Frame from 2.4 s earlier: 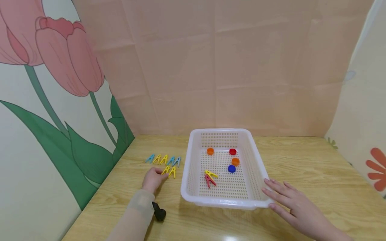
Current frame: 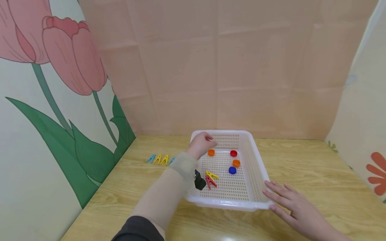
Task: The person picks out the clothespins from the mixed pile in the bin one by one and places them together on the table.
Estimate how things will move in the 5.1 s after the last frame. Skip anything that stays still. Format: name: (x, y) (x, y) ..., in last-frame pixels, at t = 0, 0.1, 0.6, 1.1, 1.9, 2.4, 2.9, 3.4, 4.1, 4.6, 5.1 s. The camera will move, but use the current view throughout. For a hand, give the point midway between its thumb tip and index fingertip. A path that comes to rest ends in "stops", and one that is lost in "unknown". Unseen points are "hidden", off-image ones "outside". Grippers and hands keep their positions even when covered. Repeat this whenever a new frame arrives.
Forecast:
yellow clothespin: (212, 175) (212, 175) (212, 175) (212, 175) (217, 176) (217, 176) (222, 173) (224, 173) (227, 168) (229, 162) (233, 158)
left hand: (222, 142) (224, 144) (225, 159) (221, 170) (225, 175) (225, 173) (225, 173) (228, 175) (229, 171) (234, 162) (238, 159)

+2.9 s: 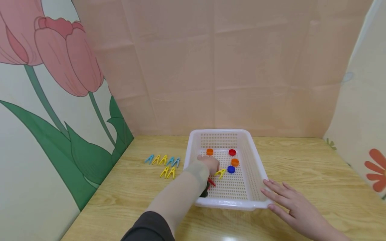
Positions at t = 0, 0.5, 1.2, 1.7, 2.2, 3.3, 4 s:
yellow clothespin: (221, 173) (222, 173) (225, 168) (227, 162) (231, 158) (224, 144) (205, 144)
left hand: (223, 173) (227, 175) (228, 171) (232, 162) (236, 158) (229, 146) (211, 145)

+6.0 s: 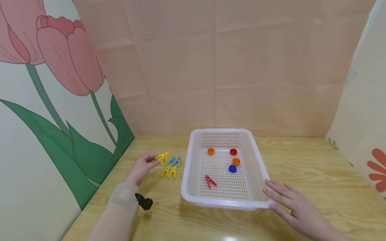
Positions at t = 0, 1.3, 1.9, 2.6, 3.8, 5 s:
yellow clothespin: (162, 156) (159, 167) stops
left hand: (167, 158) (164, 169) (165, 172) (162, 169) (192, 141) (224, 147)

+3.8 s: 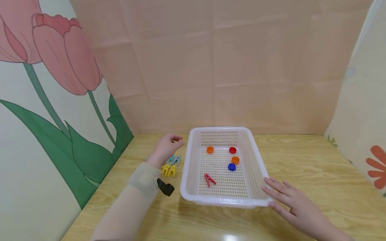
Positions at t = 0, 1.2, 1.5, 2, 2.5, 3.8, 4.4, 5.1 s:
red clothespin: (209, 179) (209, 179) (209, 179) (209, 179) (209, 179) (215, 180) (218, 177) (219, 177)
left hand: (191, 140) (223, 145) (223, 155) (219, 168) (218, 173) (221, 180) (227, 176) (220, 179)

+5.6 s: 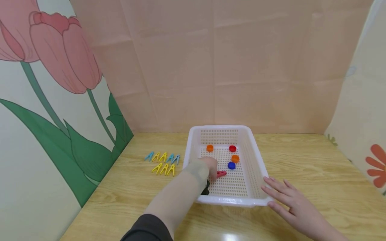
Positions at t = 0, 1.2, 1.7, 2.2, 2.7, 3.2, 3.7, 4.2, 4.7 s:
red clothespin: (221, 174) (230, 155) (226, 149) (216, 144) (201, 138) (183, 141) (162, 153) (152, 160) (150, 164)
left hand: (222, 176) (237, 158) (233, 151) (223, 146) (207, 141) (189, 144) (168, 156) (159, 163) (157, 166)

